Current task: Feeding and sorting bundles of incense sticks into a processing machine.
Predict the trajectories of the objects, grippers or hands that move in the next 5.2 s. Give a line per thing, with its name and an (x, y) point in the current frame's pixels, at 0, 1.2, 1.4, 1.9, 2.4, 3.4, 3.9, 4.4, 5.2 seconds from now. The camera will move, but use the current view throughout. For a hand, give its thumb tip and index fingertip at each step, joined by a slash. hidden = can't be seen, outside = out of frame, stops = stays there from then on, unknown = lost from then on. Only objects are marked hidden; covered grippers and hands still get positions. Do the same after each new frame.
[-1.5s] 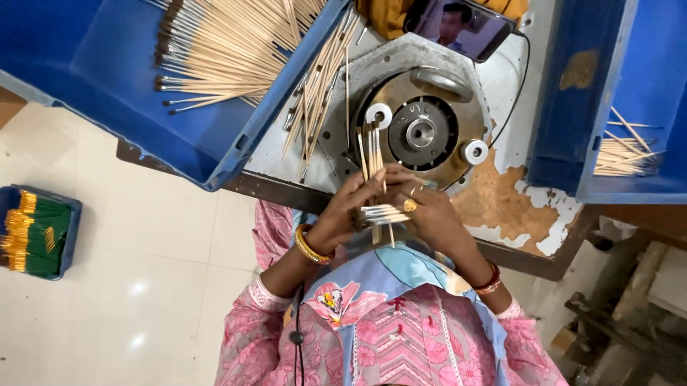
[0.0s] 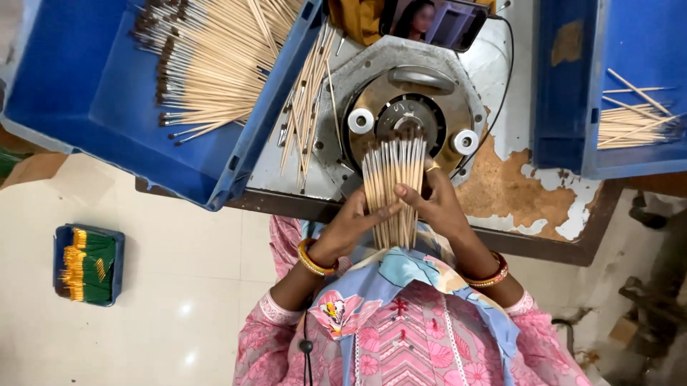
bundle of thin wooden paintbrushes: (394, 188) (403, 195) (402, 195) (400, 193) (401, 193) (354, 181) (340, 163) (342, 166) (357, 171)
second bunch of wooden paintbrushes: hidden hidden hidden hidden hidden (427, 192) (527, 125) (444, 120) (463, 178)
left hand: (394, 205)/(398, 184) (396, 216)/(404, 198) (394, 214)/(402, 195) (397, 215)/(402, 197) (400, 219)/(402, 207) (374, 187)/(384, 177) (355, 175)/(374, 170) (358, 179)/(375, 177) (368, 174)/(384, 187)
right hand: (397, 188)/(401, 169) (406, 197)/(404, 189) (406, 198)/(405, 187) (404, 198)/(403, 187) (398, 201)/(399, 193) (406, 197)/(411, 193) (486, 133)/(474, 134) (420, 123)/(418, 124) (426, 186)/(410, 178)

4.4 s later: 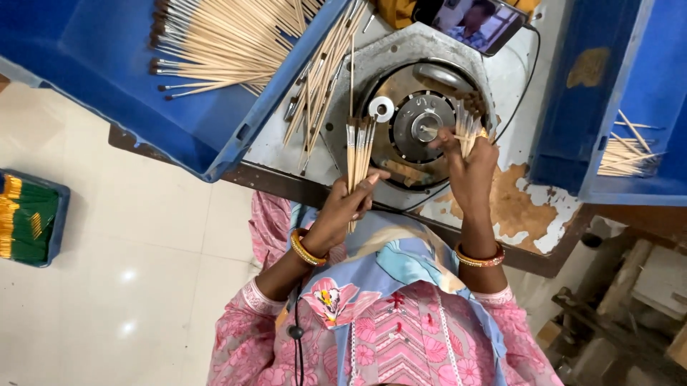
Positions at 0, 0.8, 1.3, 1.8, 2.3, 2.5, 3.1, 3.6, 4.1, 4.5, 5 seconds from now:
bundle of thin wooden paintbrushes: (359, 161) (373, 168) (420, 203) (404, 182) (400, 193) (403, 194) (399, 199) (401, 197) (403, 200) (392, 196) (392, 194)
second bunch of wooden paintbrushes: (468, 131) (480, 191) hidden hidden hidden hidden hidden hidden hidden hidden hidden
left hand: (374, 177)/(389, 177) (386, 174)/(397, 188) (415, 243)/(417, 224) (418, 205)/(421, 185) (401, 210)/(409, 200) (400, 214)/(408, 204) (398, 222)/(402, 203) (401, 224)/(406, 204) (410, 231)/(410, 210) (406, 222)/(410, 218) (400, 219)/(405, 220)
right hand: (445, 130)/(441, 130) (443, 194)/(427, 183) (419, 211)/(424, 150) (425, 171)/(429, 132) (406, 198)/(406, 187) (408, 199)/(407, 191) (403, 209)/(404, 198) (403, 210)/(403, 197) (399, 211)/(399, 195) (425, 192)/(430, 172) (459, 179)/(460, 174)

